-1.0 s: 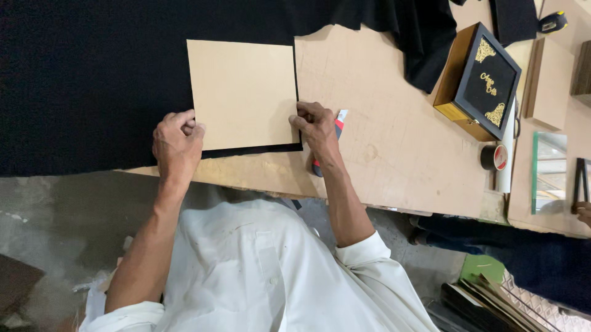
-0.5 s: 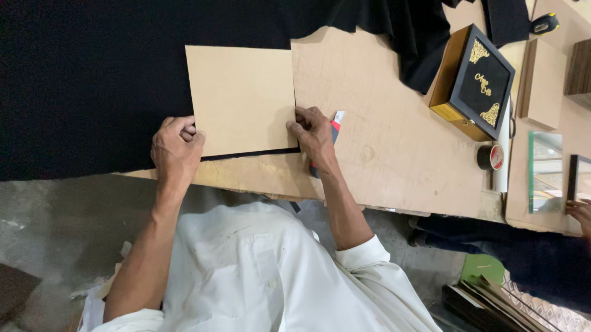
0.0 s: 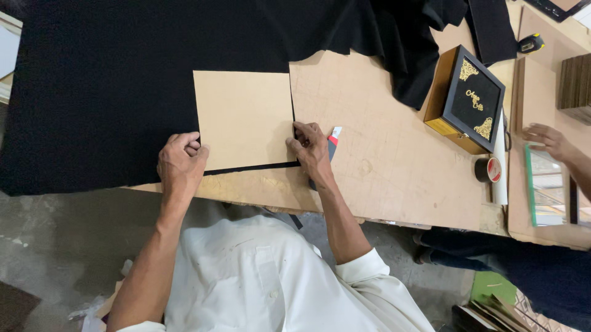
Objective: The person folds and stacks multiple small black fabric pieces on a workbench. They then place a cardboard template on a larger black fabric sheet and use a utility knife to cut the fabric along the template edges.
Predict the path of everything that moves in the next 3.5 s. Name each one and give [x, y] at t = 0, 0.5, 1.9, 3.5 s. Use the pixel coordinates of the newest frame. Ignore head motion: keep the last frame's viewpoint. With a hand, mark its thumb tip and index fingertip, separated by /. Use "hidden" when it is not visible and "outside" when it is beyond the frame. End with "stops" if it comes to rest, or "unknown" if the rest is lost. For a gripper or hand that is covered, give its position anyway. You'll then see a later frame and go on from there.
red and black utility knife: [330, 152] [330, 152] [330, 152] [284, 204]
left hand: [205, 147]/[197, 136] [201, 146]/[200, 136] [200, 146]/[196, 138] [6, 112]/[25, 119]
right hand: [289, 140]/[295, 123] [292, 138]/[294, 125] [297, 137]/[299, 124] [288, 206]/[288, 193]

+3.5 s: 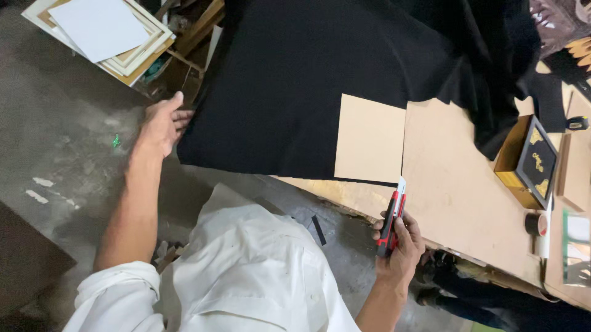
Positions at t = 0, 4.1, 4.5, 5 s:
red and black utility knife: [392, 219] [424, 207] [416, 212] [356, 140]
left hand: [184, 94]/[188, 102] [299, 139]/[297, 126] [278, 173]/[280, 158] [321, 145]/[335, 92]
right hand: [400, 221]/[398, 210] [415, 209]/[432, 204] [416, 211]/[418, 206] [349, 153]/[366, 132]

